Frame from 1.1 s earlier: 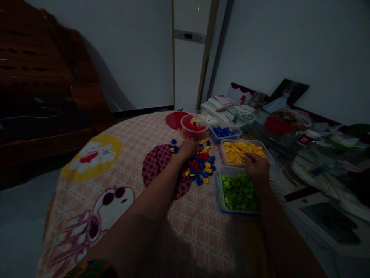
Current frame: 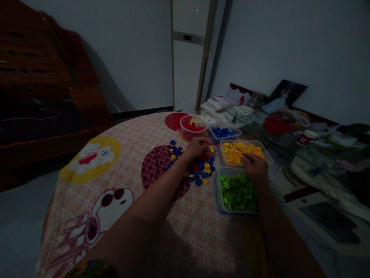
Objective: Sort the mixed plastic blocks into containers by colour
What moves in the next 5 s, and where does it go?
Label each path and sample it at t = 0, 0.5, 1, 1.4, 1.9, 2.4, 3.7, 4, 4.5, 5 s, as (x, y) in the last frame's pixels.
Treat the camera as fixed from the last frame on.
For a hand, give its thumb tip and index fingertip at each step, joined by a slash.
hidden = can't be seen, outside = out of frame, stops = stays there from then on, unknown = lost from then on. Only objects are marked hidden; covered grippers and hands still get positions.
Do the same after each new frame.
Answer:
small yellow plastic block: hidden hidden hidden hidden hidden hidden hidden hidden (208, 144) (224, 158)
left hand: (210, 148)/(211, 145) (221, 156)/(226, 149) (182, 149)/(185, 149) (184, 151)/(185, 151) (180, 149)/(184, 149) (184, 152)/(186, 152) (189, 145)/(193, 144) (182, 152)/(184, 150) (207, 148)/(206, 149) (224, 160)/(225, 159)

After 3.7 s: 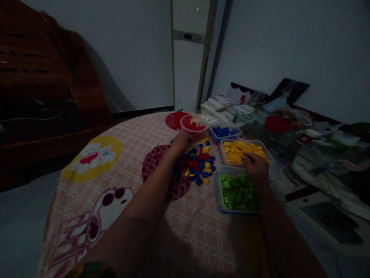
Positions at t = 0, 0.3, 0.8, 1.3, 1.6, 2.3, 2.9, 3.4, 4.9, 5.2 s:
small yellow plastic block: hidden hidden (208, 143) (225, 158) hidden hidden hidden hidden hidden hidden
small yellow plastic block: (206, 139) (206, 139) (206, 139) (206, 139) (206, 139) (206, 139) (206, 139) hidden (208, 146) (205, 147)
left hand: (190, 145)/(193, 144) (182, 151)/(185, 150) (207, 148)/(206, 148) (224, 159)/(226, 158) (229, 160)/(232, 159) (210, 149)/(210, 140) (207, 149)/(207, 144) (210, 147)/(210, 145) (206, 150)/(210, 149) (203, 150)/(205, 152)

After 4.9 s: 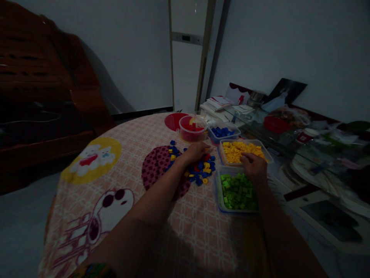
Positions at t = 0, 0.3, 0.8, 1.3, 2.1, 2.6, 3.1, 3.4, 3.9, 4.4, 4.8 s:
left hand: (205, 150)/(209, 150) (202, 150)/(204, 152) (222, 154)/(229, 147) (205, 144)/(210, 139) (202, 142)/(206, 138) (194, 141)/(198, 139) (193, 151)/(196, 152) (193, 155)/(196, 154) (195, 150)/(197, 151) (205, 146)/(206, 148) (215, 144)/(216, 139)
right hand: (241, 157)/(239, 155) (241, 157)/(238, 155) (242, 157)/(239, 155) (231, 161)/(227, 158) unknown

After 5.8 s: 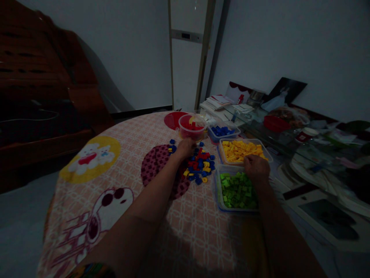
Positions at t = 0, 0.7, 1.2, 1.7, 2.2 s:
left hand: (191, 149)/(195, 148) (191, 148)/(195, 147) (219, 153)/(222, 150) (204, 146)/(210, 142) (194, 148)/(199, 147)

